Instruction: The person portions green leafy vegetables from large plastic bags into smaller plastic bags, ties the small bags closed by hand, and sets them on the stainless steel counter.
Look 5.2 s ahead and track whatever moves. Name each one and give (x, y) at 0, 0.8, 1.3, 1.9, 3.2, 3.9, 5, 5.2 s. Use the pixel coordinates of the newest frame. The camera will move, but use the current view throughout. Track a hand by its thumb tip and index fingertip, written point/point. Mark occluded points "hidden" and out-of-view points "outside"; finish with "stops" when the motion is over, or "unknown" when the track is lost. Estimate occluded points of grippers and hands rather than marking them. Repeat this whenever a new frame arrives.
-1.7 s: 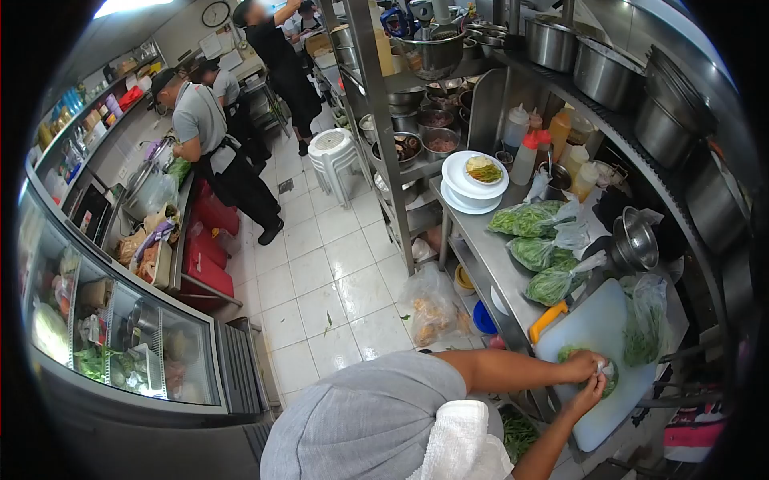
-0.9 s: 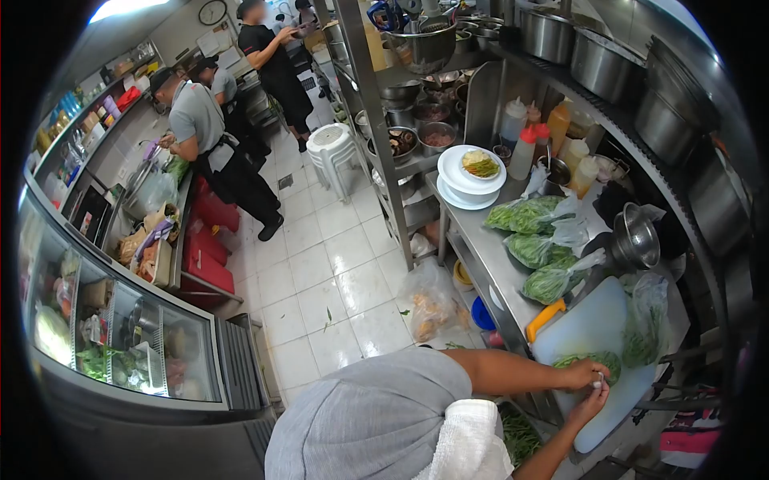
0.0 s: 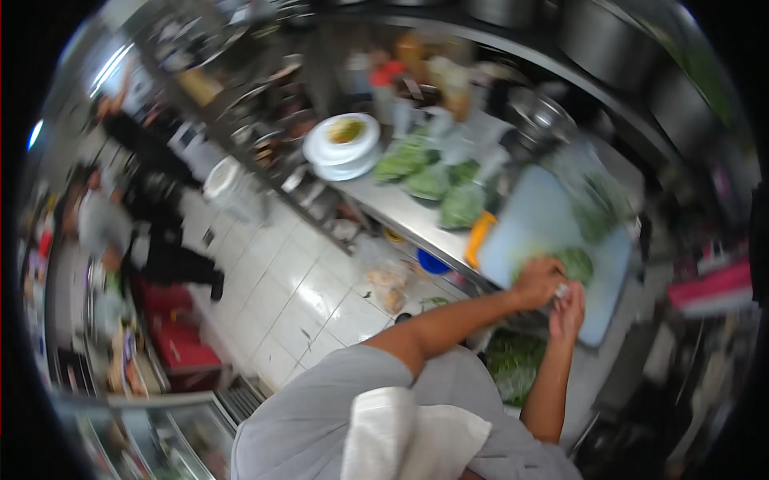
small knotted plastic bag of greens: (562, 268) (569, 267) (464, 149) (449, 171) stops
clear plastic bag of greens with blue print: (591, 198) (591, 198) (591, 198) (598, 218) (565, 262) (575, 272) (567, 279) (570, 287)
left hand: (558, 285)/(561, 281) (556, 271)/(560, 264) (461, 168)/(471, 161) (549, 206)/(552, 199) (598, 210)/(596, 221) (603, 252)/(607, 244) (565, 249)/(571, 249) (573, 268)/(578, 268)
right hand: (578, 283)/(573, 281) (566, 280)/(560, 280) (598, 223)/(624, 207) (635, 226)/(639, 217) (608, 276)/(606, 271) (552, 276)/(555, 246) (548, 254)/(545, 259) (534, 260)/(531, 268)

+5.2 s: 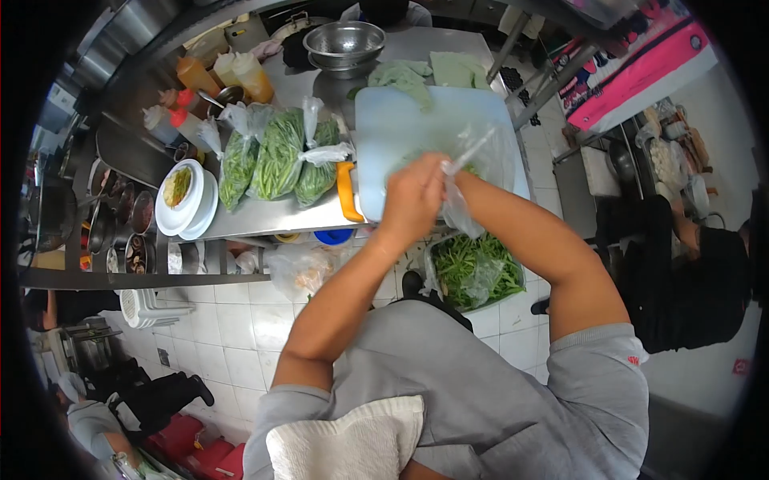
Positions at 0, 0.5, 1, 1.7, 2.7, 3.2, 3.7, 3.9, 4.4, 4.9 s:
clear plastic bag of greens with blue print: (463, 178) (466, 176) (451, 159) (443, 177) (443, 163) (434, 172) (418, 171) (420, 171) (421, 170) (418, 162)
left hand: (443, 165)/(449, 161) (431, 155)/(442, 136) (454, 180)/(460, 153) (450, 189)/(456, 172) (420, 179)/(413, 138) (420, 157)/(419, 143) (410, 150)/(410, 137) (410, 146)/(411, 135) (398, 127)/(404, 121) (426, 155)/(402, 129)
right hand: (409, 177)/(413, 186) (462, 154)/(460, 139) (500, 151)/(499, 148) (518, 198)/(502, 188) (454, 149)/(452, 141) (460, 142)/(449, 151) (425, 153)/(434, 149) (428, 149)/(434, 150) (410, 150)/(419, 144) (423, 123)/(417, 128)

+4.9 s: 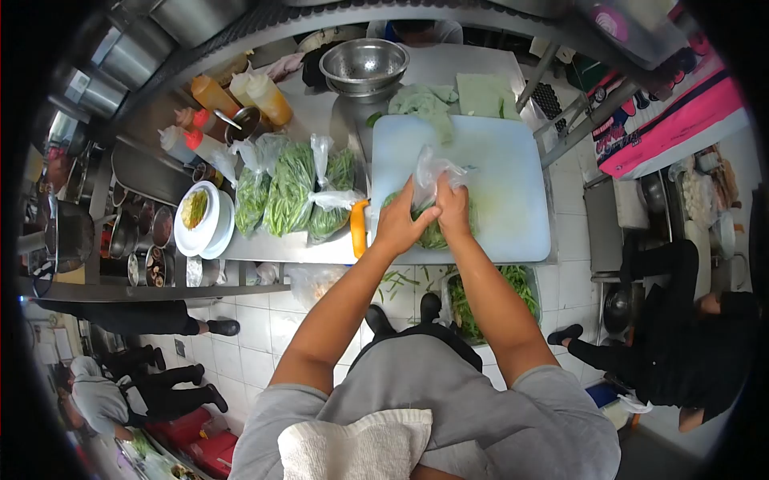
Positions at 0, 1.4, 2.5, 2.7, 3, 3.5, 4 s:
clear plastic bag of greens with blue print: (430, 214) (422, 209) (433, 213) (432, 216) (425, 197) (439, 204) (433, 255)
left hand: (438, 207)/(416, 174) (421, 192)/(419, 190) (451, 220)/(428, 182) (444, 212)/(427, 183) (424, 186)/(414, 171) (416, 192)/(411, 177) (414, 218)/(419, 191)
right hand: (439, 168)/(433, 171) (432, 192)/(434, 188) (379, 217)/(387, 218) (363, 231)/(372, 232) (411, 243)/(438, 207) (433, 210)/(451, 177) (446, 205)/(420, 195)

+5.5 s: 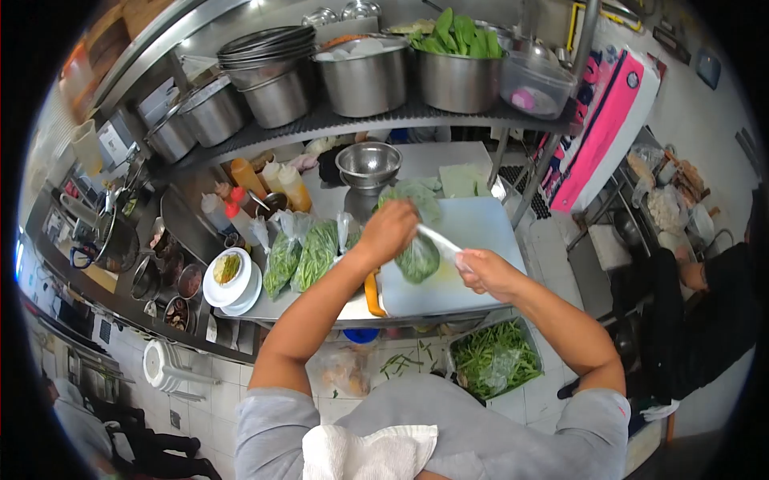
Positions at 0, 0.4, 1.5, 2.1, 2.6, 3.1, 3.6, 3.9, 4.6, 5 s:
clear plastic bag of greens with blue print: (417, 254) (443, 284) (457, 255) (441, 246) (443, 249) (443, 250) (440, 252) (446, 255) (445, 259) (443, 262)
left hand: (414, 228)/(415, 220) (447, 252)/(452, 252) (429, 261)/(434, 246) (435, 256)/(441, 251) (440, 251)/(446, 244) (444, 252)/(445, 250) (445, 261)/(449, 255) (452, 273)/(454, 267) (429, 274)/(424, 254) (359, 367)/(363, 360)
right hand: (456, 256)/(459, 271) (443, 269)/(431, 277) (434, 271)/(435, 265) (447, 256)/(441, 257) (447, 257)/(447, 257) (454, 264)/(457, 259) (455, 261)/(450, 263) (471, 255)/(472, 258) (489, 261)/(482, 261) (438, 259)/(468, 242)

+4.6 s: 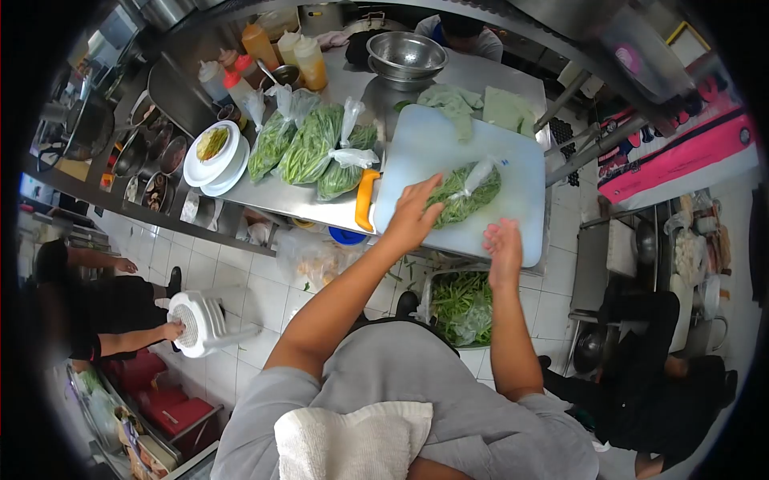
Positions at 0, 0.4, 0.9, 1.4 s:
clear plastic bag of greens with blue print: (463, 194) (458, 193) (253, 271) (227, 324)
left hand: (437, 205)/(439, 180) (324, 290)/(331, 282) (244, 299)/(252, 273) (219, 332)/(220, 317)
right hand: (512, 216)/(502, 211) (453, 188)/(494, 181) (272, 295)/(274, 238) (307, 161)/(321, 160)

